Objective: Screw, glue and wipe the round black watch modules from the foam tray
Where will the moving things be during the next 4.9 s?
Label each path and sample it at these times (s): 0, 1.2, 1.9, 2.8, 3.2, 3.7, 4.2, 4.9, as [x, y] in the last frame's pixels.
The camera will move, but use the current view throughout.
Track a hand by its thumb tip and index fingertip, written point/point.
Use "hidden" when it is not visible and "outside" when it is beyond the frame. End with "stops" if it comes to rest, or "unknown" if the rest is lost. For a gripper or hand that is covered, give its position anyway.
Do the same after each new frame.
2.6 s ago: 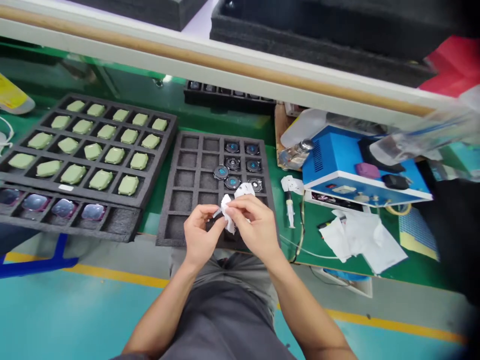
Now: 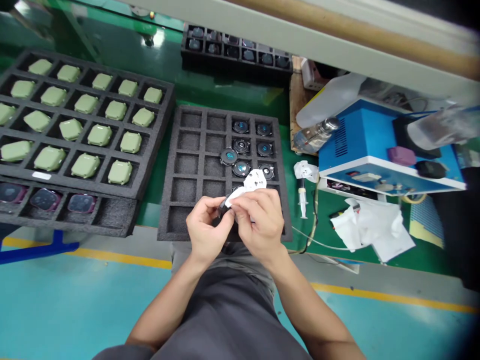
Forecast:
crumpled white wipe: [235, 197] [234, 194] [234, 198] [254, 217] [231, 202] [255, 206] [232, 195] [227, 200]
left hand: [235, 210]/[228, 202] [235, 207]/[230, 194] [234, 209]/[234, 197] [232, 208]/[229, 199] [231, 208]/[231, 198] [228, 205]/[218, 196] [226, 205]/[213, 200] [232, 206]/[223, 199]
right hand: [239, 205]/[230, 206] [237, 203]/[229, 202] [235, 204]/[228, 205] [256, 200]/[253, 202] [237, 207]/[227, 207] [255, 198]/[249, 197] [239, 197]/[229, 198] [237, 203]/[229, 203]

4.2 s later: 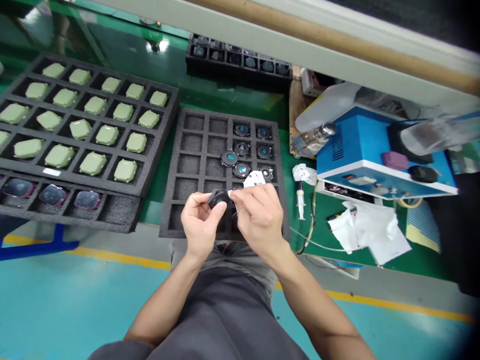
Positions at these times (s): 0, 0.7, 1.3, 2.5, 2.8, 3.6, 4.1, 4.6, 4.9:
round black watch module: [219, 199] [220, 203] [221, 203] [222, 203] [223, 204] [226, 202] [236, 202] [226, 197] [226, 199]
crumpled white wipe: [233, 194] [226, 198] [233, 196] [234, 203] [236, 206] [259, 197] [230, 184] [250, 197] [243, 198]
left hand: [226, 203]/[214, 199] [232, 205]/[224, 197] [231, 206]/[222, 201] [231, 206]/[227, 194] [230, 206]/[223, 196] [235, 205]/[224, 206] [242, 201]/[226, 190] [231, 199]/[221, 185] [229, 202]/[224, 191]
right hand: [239, 196]/[230, 197] [238, 201]/[229, 201] [236, 202]/[227, 202] [238, 201]/[231, 201] [241, 204]/[232, 202] [260, 189]/[254, 188] [251, 187]/[235, 186] [269, 192]/[263, 196] [257, 194]/[253, 197]

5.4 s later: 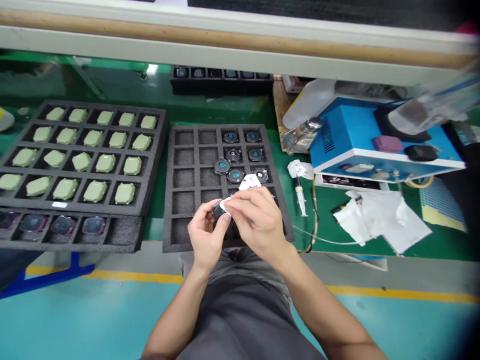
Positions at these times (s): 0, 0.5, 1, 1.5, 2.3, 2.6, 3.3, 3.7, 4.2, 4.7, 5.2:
round black watch module: [221, 210] [215, 214] [216, 215] [220, 206] [232, 194] [228, 196] stops
crumpled white wipe: [226, 204] [237, 216] [267, 219] [356, 213] [418, 206] [392, 202] [333, 193] stops
bunch of white wipes: [368, 216] [368, 216] [368, 216] [368, 216] [368, 216] [368, 216] [368, 216] [368, 216] [368, 216] [381, 205] [433, 213]
left hand: [229, 213]/[222, 201] [220, 217]/[208, 213] [224, 219]/[210, 217] [228, 209]/[212, 202] [243, 198]/[220, 195] [240, 199]/[216, 195] stops
right hand: [231, 208]/[224, 207] [243, 213]/[235, 213] [268, 208]/[265, 201] [376, 198]/[366, 197] [475, 219]/[466, 215] [425, 214]/[428, 213] [406, 186]/[407, 177] [387, 223]/[385, 222] [374, 216]/[374, 212] [377, 214]/[373, 213] [450, 222]/[437, 225]

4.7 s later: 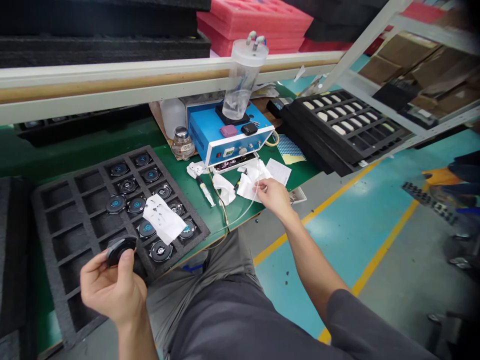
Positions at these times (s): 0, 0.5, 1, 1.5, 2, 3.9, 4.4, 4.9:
bunch of white wipes: [253, 180] [266, 177] [256, 186] stops
small folded white wipe: hidden hidden [289, 162] [265, 175] [257, 173] hidden hidden hidden
metal flip lid of solvent bottle: [181, 132] [181, 132] [181, 132] [181, 132] [181, 132] [172, 137] [175, 132] [177, 127]
left hand: [132, 247]/[106, 256] [132, 248]/[107, 257] [131, 248]/[105, 257] [132, 246]/[108, 256] [130, 249]/[108, 256] [123, 254]/[107, 257] [126, 248]/[104, 252] [125, 252]/[105, 256]
right hand: [257, 187]/[256, 186] [280, 176]/[279, 179] [296, 153]/[292, 158] [262, 182]/[265, 180] [259, 169]/[259, 170] [173, 134]/[182, 128] [169, 138]/[167, 131] [173, 135]/[169, 124]

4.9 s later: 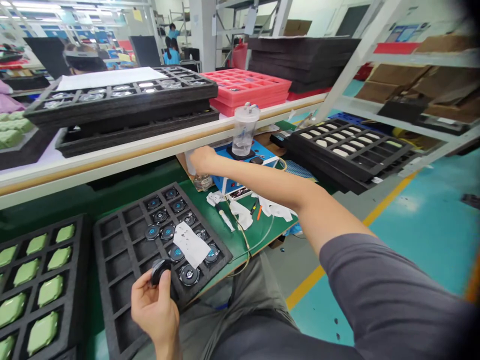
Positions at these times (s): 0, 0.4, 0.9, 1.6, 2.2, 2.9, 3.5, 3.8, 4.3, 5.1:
round black watch module: [161, 270] [161, 273] [161, 275] [166, 282] [169, 280] [167, 288] [170, 279] [168, 283] [170, 284] [170, 278]
small folded white wipe: hidden [206, 158] [201, 173] [191, 227] [180, 261] [166, 277] [173, 266] [177, 269] [167, 290] [183, 263]
metal flip lid of solvent bottle: [201, 167] [203, 164] [202, 177] stops
left hand: [166, 269]/[151, 273] [165, 272]/[153, 274] [165, 275]/[154, 276] [171, 279]/[165, 274] [174, 278]/[168, 275] [172, 282]/[168, 281] [173, 281]/[169, 280] [174, 281]/[168, 275] [177, 281]/[169, 271] [176, 278]/[167, 283]
right hand: [198, 172]/[194, 164] [207, 159]/[206, 158] [203, 171]/[201, 172] [193, 222]/[187, 223] [185, 258]/[175, 261] [176, 277]/[164, 279] [178, 266]/[170, 268] [179, 268]/[171, 269] [177, 286]/[165, 296] [186, 265]/[178, 267]

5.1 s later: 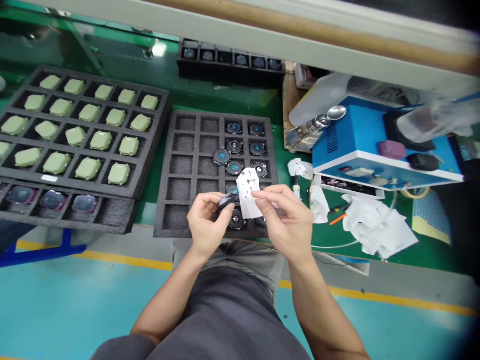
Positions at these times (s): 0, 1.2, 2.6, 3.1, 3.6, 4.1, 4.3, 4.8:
small folded white wipe: [256, 199] [235, 197] [233, 200] [233, 205] [234, 202] [240, 203] [239, 204] [260, 191]
left hand: [234, 205]/[223, 202] [235, 207]/[226, 206] [235, 206]/[227, 204] [233, 207]/[225, 207] [233, 207]/[224, 210] [234, 207]/[226, 208] [234, 207]/[226, 208] [232, 204]/[226, 190]
right hand: [258, 203]/[248, 198] [240, 196]/[234, 200] [241, 203]/[230, 202] [232, 207]/[230, 203] [243, 195]/[240, 201] [241, 199]/[240, 195] [236, 203]/[234, 203] [262, 186]/[259, 189]

